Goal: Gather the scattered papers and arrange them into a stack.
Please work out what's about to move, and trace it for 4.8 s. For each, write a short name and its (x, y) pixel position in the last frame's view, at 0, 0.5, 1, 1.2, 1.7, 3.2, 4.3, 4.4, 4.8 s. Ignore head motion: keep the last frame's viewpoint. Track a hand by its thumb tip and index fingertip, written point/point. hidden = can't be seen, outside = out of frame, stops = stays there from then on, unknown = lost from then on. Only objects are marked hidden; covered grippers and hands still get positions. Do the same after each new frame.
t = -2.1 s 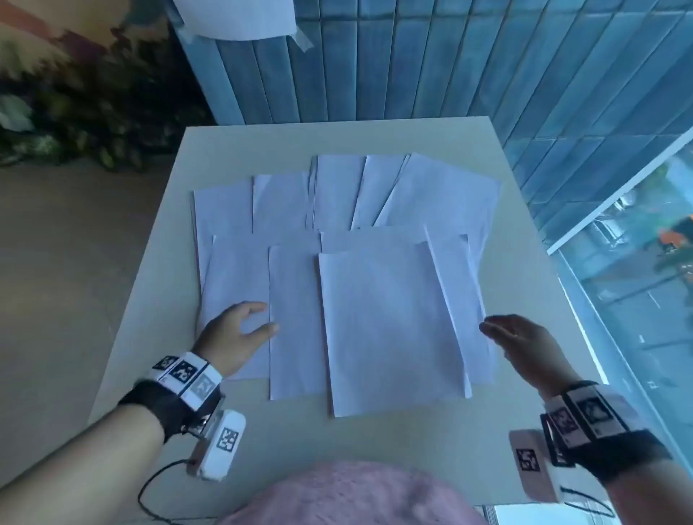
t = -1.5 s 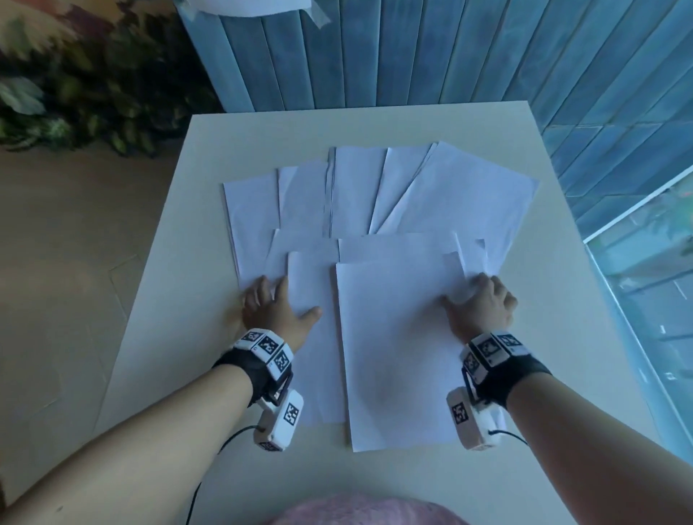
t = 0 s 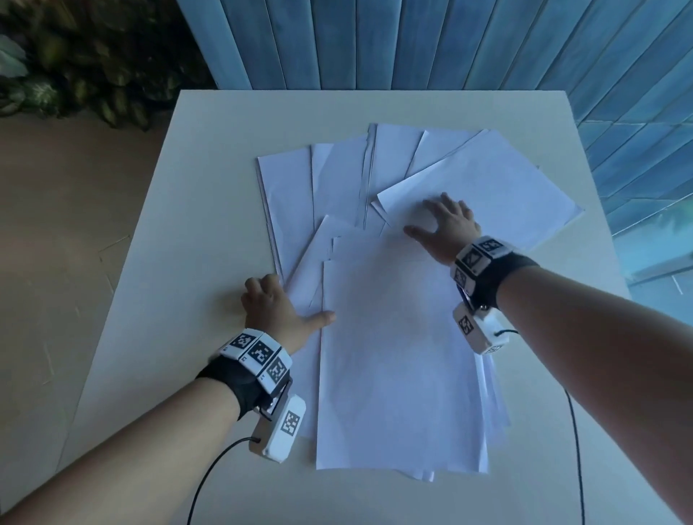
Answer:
white paper sheets: (395, 292) (391, 298) (395, 286) (392, 284) (391, 265) (353, 346) (377, 366) stops
left hand: (333, 314)/(278, 285) (325, 298)/(282, 267) (335, 283)/(279, 259) (336, 278)/(280, 252) (337, 273)/(281, 257) (319, 308)/(270, 295) (345, 331)/(300, 294) (328, 329)/(283, 297) (337, 359)/(292, 327)
right hand: (406, 227)/(425, 198) (390, 220)/(402, 192) (379, 213)/(388, 193) (393, 170)/(408, 141) (381, 163)/(409, 131) (370, 260)/(383, 210) (406, 327)/(459, 298) (419, 329)/(476, 305) (417, 362)/(450, 340)

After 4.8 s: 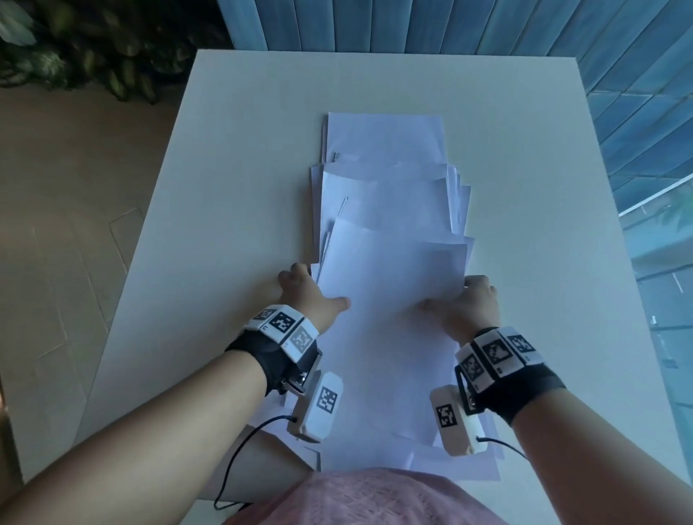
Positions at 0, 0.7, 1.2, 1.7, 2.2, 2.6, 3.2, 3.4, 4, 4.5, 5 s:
white paper sheets: (387, 306) (382, 294) (387, 286) (384, 278) (393, 254) (395, 268) (406, 296) (404, 296) (404, 313) (397, 325) (392, 341)
left hand: (349, 299)/(307, 271) (353, 278)/(301, 236) (351, 274)/(310, 239) (340, 215)/(301, 188) (386, 103)/(357, 98) (353, 122)/(356, 121) (393, 160)/(392, 159) (408, 170)/(386, 158) (372, 221)/(378, 174) (366, 234)/(382, 191) (366, 263)/(372, 198)
right hand: (424, 304)/(455, 287) (415, 260)/(456, 239) (419, 253)/(450, 232) (425, 248)/(437, 233) (433, 235)/(434, 215) (436, 239)/(436, 228) (430, 236)/(431, 223) (430, 231)/(433, 216) (424, 246)/(430, 237) (426, 291)/(429, 278) (422, 316)/(426, 302)

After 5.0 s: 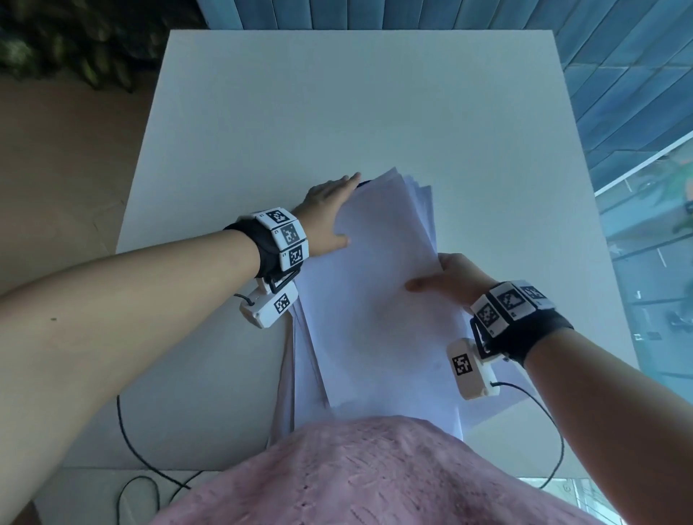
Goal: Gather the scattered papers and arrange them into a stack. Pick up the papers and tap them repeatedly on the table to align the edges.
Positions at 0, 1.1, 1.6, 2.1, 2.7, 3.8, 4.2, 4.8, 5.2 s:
white paper sheets: (377, 314) (385, 282) (374, 268) outside (374, 74) (399, 109) (412, 61) (375, 133) (336, 140)
left hand: (349, 240)/(352, 176) (337, 240)/(321, 241) (341, 247)/(311, 230) (313, 80)/(269, 94) (302, 139)/(279, 122) (324, 115)/(301, 79) (313, 112)/(307, 94) (306, 91)/(324, 82) (312, 79)/(330, 94)
right hand: (405, 288)/(408, 276) (407, 260)/(421, 249) (413, 255)/(417, 231) (464, 75)/(479, 50) (431, 137)/(458, 128) (464, 100)/(491, 63) (452, 127)/(480, 96) (448, 120)/(569, 67) (433, 152)/(442, 118)

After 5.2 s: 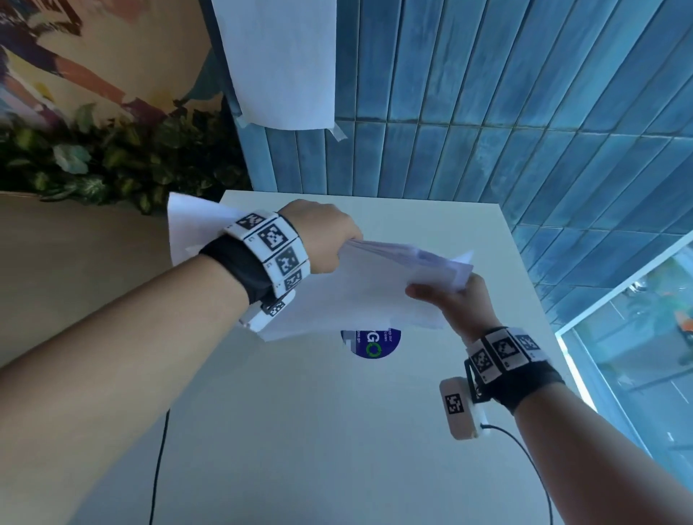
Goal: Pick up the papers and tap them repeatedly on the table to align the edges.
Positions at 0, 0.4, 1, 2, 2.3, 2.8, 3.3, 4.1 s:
white paper sheets: (341, 279) (356, 303) (355, 311) (352, 309) (341, 306) (351, 310) (352, 306) (361, 273)
left hand: (328, 244)/(339, 252) (344, 274)/(351, 276) (351, 278)/(361, 281) (354, 263)/(359, 253) (347, 266)/(359, 260) (323, 276)/(317, 269) (268, 302)/(271, 269) (280, 279)/(275, 269)
right hand: (408, 291)/(413, 269) (420, 313)/(425, 301) (415, 318)/(422, 301) (415, 306)/(426, 294) (415, 277)/(474, 225) (394, 277)/(390, 271) (406, 284)/(405, 275) (418, 260)/(415, 249)

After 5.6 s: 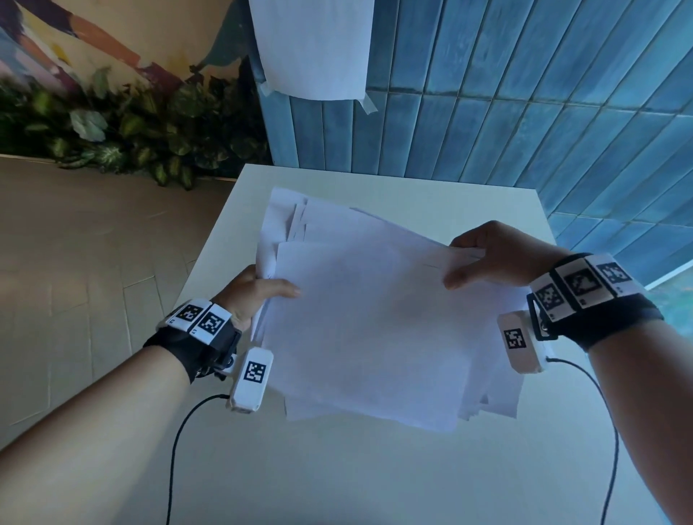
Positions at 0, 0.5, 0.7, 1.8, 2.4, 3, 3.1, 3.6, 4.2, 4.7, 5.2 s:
white paper sheets: (384, 314) (383, 317) (376, 322) (369, 324) (366, 321) (364, 362) (367, 365) (364, 375) (366, 374) (383, 229) (391, 243)
left hand: (303, 298)/(309, 283) (327, 308)/(320, 307) (323, 313)/(304, 314) (358, 273)/(350, 266) (328, 305)/(323, 306) (328, 330)/(323, 329) (334, 339)/(315, 330) (329, 355)/(312, 347) (319, 354)/(300, 340) (335, 279)/(329, 259) (333, 270)/(321, 244)
right hand: (448, 285)/(446, 274) (436, 283)/(440, 277) (424, 282)/(420, 276) (380, 259)/(369, 218) (400, 324)/(405, 311) (396, 352)/(409, 347) (398, 358)/(414, 351) (399, 374)/(416, 376) (406, 363)/(414, 364) (440, 284)/(447, 281) (430, 288)/(435, 283)

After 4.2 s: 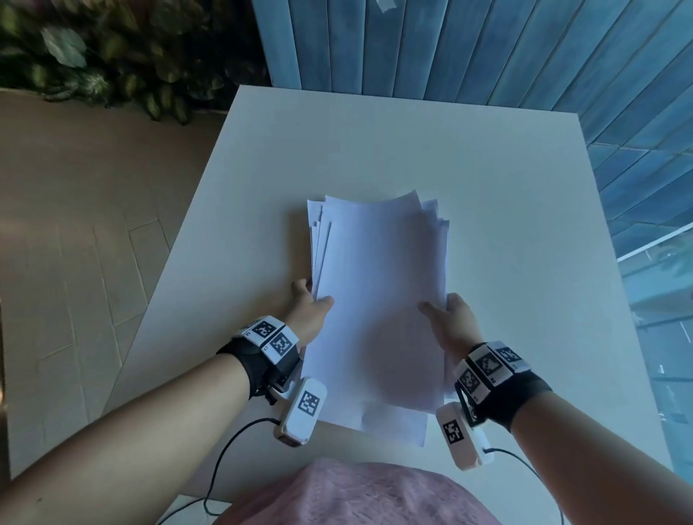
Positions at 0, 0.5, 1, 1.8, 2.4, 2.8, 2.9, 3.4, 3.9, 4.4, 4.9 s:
white paper sheets: (377, 316) (402, 153) (411, 168) (398, 189) (396, 183) (389, 194) (386, 187) (424, 164) (408, 246) (388, 227) (389, 185)
left hand: (327, 295)/(307, 281) (344, 213)/(337, 190) (342, 201)/(328, 170) (351, 192)/(308, 135) (336, 214)/(321, 185) (328, 219)/(329, 208) (325, 218)/(323, 205) (311, 192)/(268, 162) (401, 204)/(392, 198) (349, 186)/(347, 189) (316, 172)/(321, 167)
right hand: (419, 305)/(427, 307) (465, 218)/(473, 215) (455, 222)/(461, 216) (440, 209)/(490, 162) (436, 223)/(452, 214) (436, 227)/(446, 223) (441, 220)/(451, 217) (499, 139)/(486, 125) (430, 206)/(407, 207) (488, 178)/(497, 166) (475, 172)/(580, 116)

